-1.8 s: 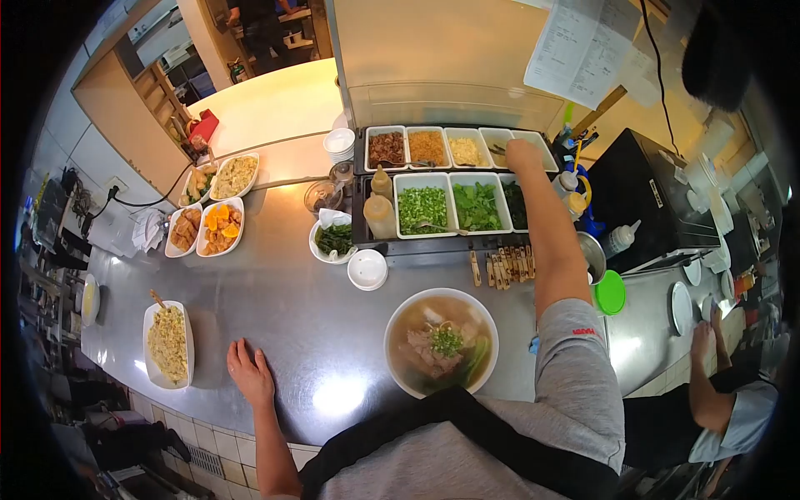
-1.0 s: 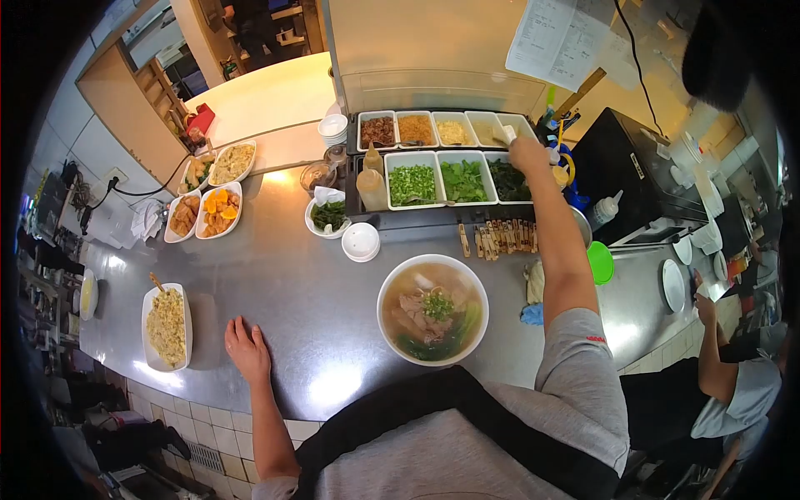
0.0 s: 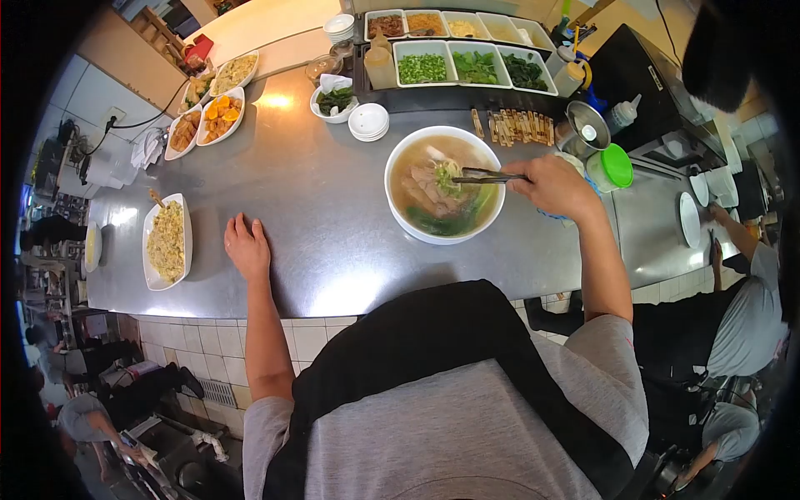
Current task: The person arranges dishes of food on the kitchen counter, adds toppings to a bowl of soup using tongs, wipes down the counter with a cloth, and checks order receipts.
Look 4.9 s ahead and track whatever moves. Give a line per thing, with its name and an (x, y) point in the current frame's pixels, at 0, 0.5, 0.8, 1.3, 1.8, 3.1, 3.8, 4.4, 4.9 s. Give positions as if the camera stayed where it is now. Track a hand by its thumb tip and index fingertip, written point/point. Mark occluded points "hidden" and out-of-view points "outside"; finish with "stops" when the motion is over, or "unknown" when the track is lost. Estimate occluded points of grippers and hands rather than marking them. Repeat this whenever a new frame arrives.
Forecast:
metal tongs: (488, 176) (514, 115) (532, 33) (504, 32) (519, 32) (487, 198) (604, 118) hidden hidden
left hand: (255, 222)/(239, 214) (255, 222)/(239, 215) (254, 222)/(237, 214) (254, 219)/(238, 211) (254, 221)/(238, 213) (253, 221)/(239, 215) (345, 197)/(345, 187) (393, 206)/(384, 188) (315, 228)/(319, 213)
right hand: (515, 184)/(507, 173) (540, 126)/(536, 115) (546, 42)/(547, 41) (518, 29)/(519, 30) (532, 42)/(533, 43) (509, 216)/(508, 199) (607, 121)/(619, 121) (505, 173)/(491, 180) (397, 75)/(393, 54)

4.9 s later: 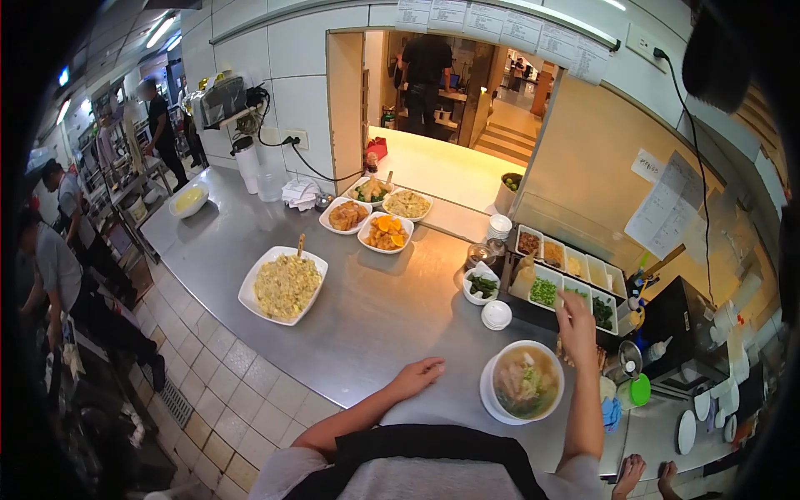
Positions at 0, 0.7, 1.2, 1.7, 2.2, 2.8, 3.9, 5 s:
wooden clothespin: hidden hidden hidden hidden hidden (379, 442) (544, 425) hidden
left hand: (441, 369)/(441, 360) (332, 339)/(334, 333) (331, 340)/(333, 335) (305, 405)/(304, 401) (353, 417)/(357, 398) (387, 431)/(390, 440) (284, 308)/(295, 307) (493, 356)/(500, 352)
right hand: (559, 308)/(561, 293) (434, 33)/(437, 15) (439, 33)/(437, 13) (344, 336)/(351, 342) (365, 455)/(363, 449) (374, 449)/(368, 446) (552, 421)/(549, 435) (533, 411)/(541, 403)

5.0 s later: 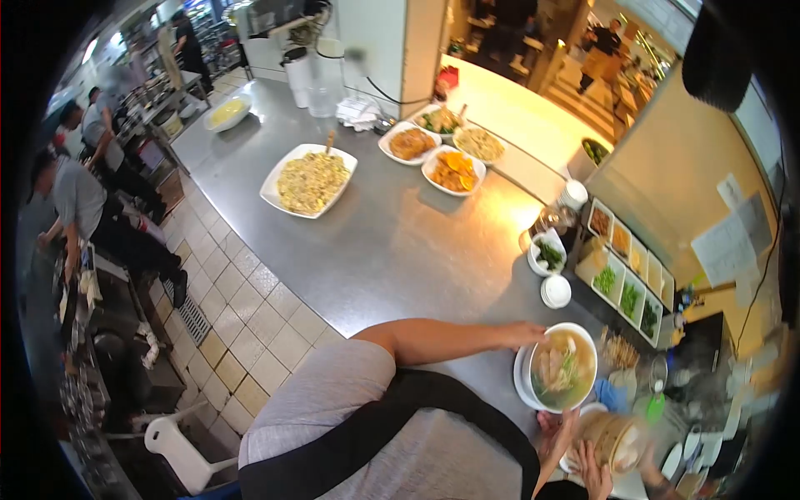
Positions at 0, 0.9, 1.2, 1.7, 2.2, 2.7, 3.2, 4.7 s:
white bowl of soup: (561, 367) (423, 270) (402, 251) (391, 236) stops
round white underplate: (545, 374) (425, 284) (410, 265) (399, 258) stops
left hand: (546, 339)/(552, 333) (382, 276)/(383, 266) (365, 273)/(363, 265) (247, 203)/(252, 211) (245, 161)/(247, 164) (245, 162)/(247, 163) stops
right hand: (567, 406)/(575, 398) (469, 285)/(465, 266) (446, 242)/(438, 233) (382, 111)/(390, 113) outside outside outside (304, 161)/(310, 153)

